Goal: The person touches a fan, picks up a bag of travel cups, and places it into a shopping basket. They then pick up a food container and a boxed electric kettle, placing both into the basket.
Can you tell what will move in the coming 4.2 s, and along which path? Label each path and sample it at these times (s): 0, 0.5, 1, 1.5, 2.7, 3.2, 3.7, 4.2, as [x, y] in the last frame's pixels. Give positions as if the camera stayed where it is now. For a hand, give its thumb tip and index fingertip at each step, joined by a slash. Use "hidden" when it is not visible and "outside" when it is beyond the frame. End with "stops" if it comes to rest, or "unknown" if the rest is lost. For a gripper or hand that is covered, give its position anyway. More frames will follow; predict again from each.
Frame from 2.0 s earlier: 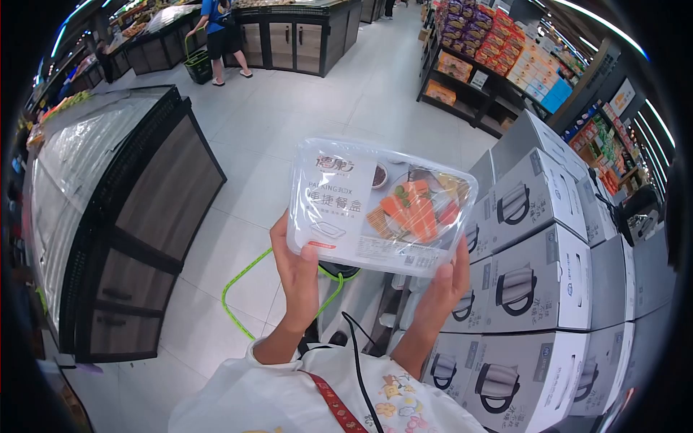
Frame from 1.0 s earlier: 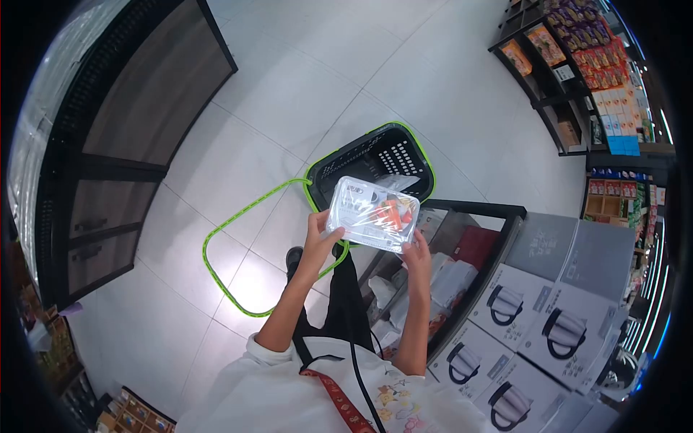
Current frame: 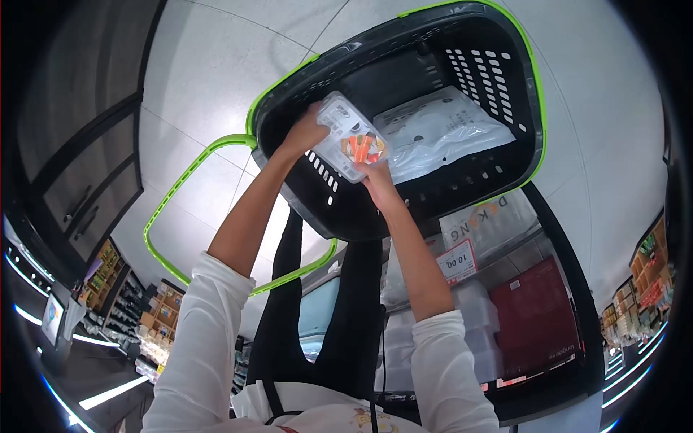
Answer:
wrapped plastic food container pack: [349, 137] [347, 124] [351, 119] [353, 116] [354, 115] [349, 118] stops
black shopping basket with green handle: [398, 121] [398, 121] [398, 121] [398, 121] [398, 121] [398, 121] [398, 121] [355, 188]
left hand: [324, 128]/[319, 102] [337, 107]/[332, 93] [340, 107]/[333, 90] [337, 108]/[337, 85] [328, 118]/[344, 90] [316, 161]/[336, 138] [169, 282]/[175, 267] [170, 285]/[174, 282]
right hand: [356, 165]/[363, 148] [349, 149]/[354, 142] [357, 136]/[352, 137] [363, 133]/[355, 136] [363, 140]/[355, 145] [357, 158]/[373, 153] [266, 295]/[262, 285] [205, 352]/[203, 347]

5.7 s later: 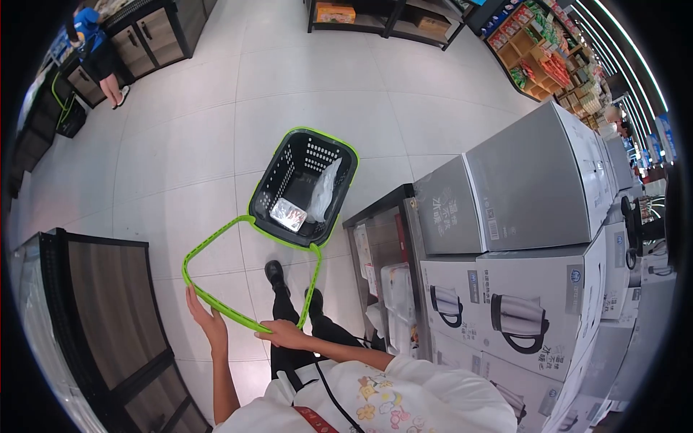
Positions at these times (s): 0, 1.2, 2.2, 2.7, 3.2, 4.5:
black shopping basket with green handle: [304, 188] [295, 156] [326, 133] [353, 119] [379, 115] [417, 128]
right hand: [257, 335]/[268, 336] [169, 196]/[175, 203] [201, 140]/[205, 144] [240, 122]/[243, 128] [290, 116]/[297, 122] [377, 126]/[384, 125]

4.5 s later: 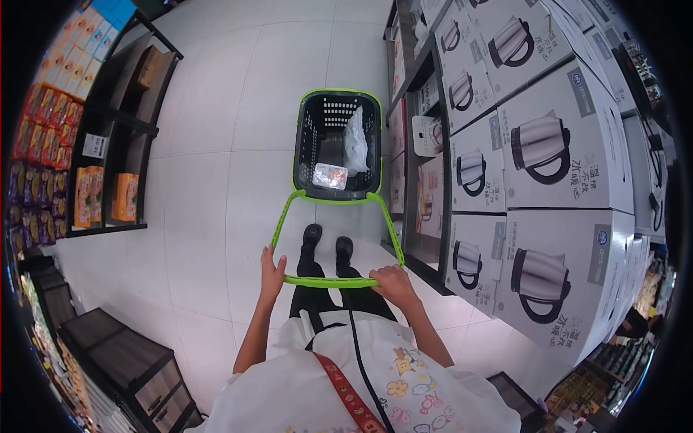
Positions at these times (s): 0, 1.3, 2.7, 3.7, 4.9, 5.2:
black shopping basket with green handle: [338, 146] [335, 122] [333, 119] [340, 124] [350, 138] [353, 147]
left hand: [283, 258]/[271, 245] [300, 238]/[293, 225] [289, 215]/[287, 198] [291, 218]/[292, 202] [339, 260]/[336, 234] [348, 270]/[343, 239]
right hand: [374, 287]/[375, 280] [363, 260]/[359, 257] [366, 272]/[361, 268] [357, 288]/[355, 285] [367, 296]/[368, 289] [412, 316]/[416, 309]

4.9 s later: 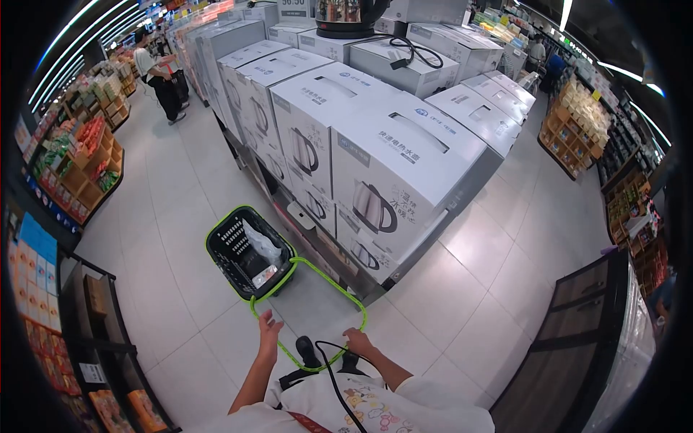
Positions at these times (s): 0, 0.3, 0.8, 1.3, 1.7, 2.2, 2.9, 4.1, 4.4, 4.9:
white electric kettle box: [403, 168] [403, 168] [403, 168] [400, 174] [400, 173] [403, 173] [406, 176] [404, 183] [406, 183] [414, 183]
left hand: [281, 324]/[270, 311] [294, 326]/[276, 311] [331, 243]/[307, 211] [335, 187]/[320, 155] [334, 177]/[320, 145] [338, 178]/[329, 147] [344, 197]/[330, 158] [338, 209]/[324, 180] [325, 198]/[325, 195] [336, 210]/[338, 209]
right hand: [349, 341]/[345, 336] [358, 317]/[354, 311] [414, 238]/[453, 216] [421, 218]/[458, 193] [424, 218]/[458, 194] unknown

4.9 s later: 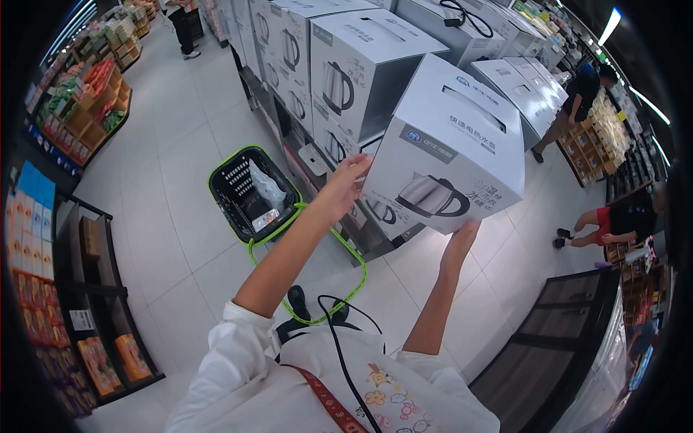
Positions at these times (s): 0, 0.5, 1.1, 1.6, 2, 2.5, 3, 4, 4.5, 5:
white electric kettle box: [446, 146] [452, 158] [453, 181] [445, 167] [450, 151] [365, 123] [289, 133] [246, 124] [240, 126] [233, 129]
left hand: [369, 157]/[368, 156] [388, 201]/[379, 195] [399, 245]/[379, 211] [371, 238]/[364, 198] [325, 236]/[336, 190] [251, 219]/[263, 199] [204, 234]/[221, 212] [182, 239]/[197, 213] unknown
right hand: [474, 222]/[479, 202] [489, 232]/[481, 211] [483, 231]/[483, 219] [492, 250]/[483, 224] [458, 239]/[479, 223] [473, 266]/[469, 205] [416, 265]/[427, 191] [371, 253]/[369, 188] [348, 247]/[369, 181] [324, 258]/[355, 185]

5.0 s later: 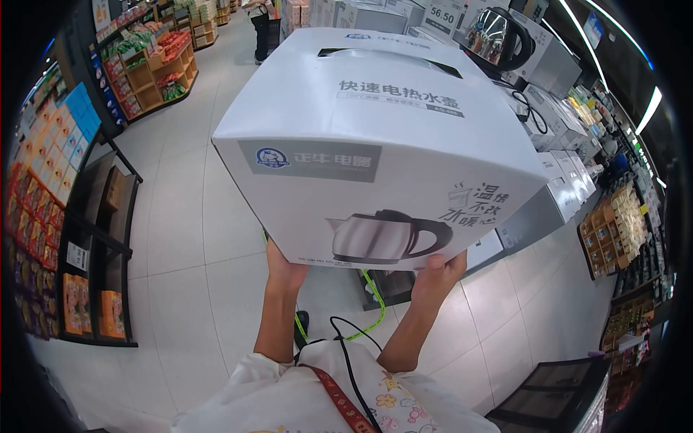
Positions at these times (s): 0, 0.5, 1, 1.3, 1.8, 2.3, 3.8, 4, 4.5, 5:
white electric kettle box: [377, 152] [377, 150] [382, 147] [381, 148] [378, 152] [372, 149] [364, 160] [361, 164] [340, 178] [336, 173]
left hand: [277, 218]/[296, 207] [277, 217]/[294, 206] [278, 218]/[295, 205] [279, 217]/[296, 205] [279, 220]/[296, 209] [275, 222]/[292, 210] [268, 222]/[286, 208] [267, 223]/[282, 208] [272, 241]/[280, 232] [272, 248]/[285, 236]
right hand: [435, 257]/[445, 221] [426, 255]/[442, 221] [426, 252]/[440, 221] [460, 251]/[439, 224] [432, 257]/[439, 221] [435, 258]/[440, 221] [427, 265]/[436, 228] [421, 268]/[435, 231] [396, 285]/[434, 227] [400, 256]/[415, 216]

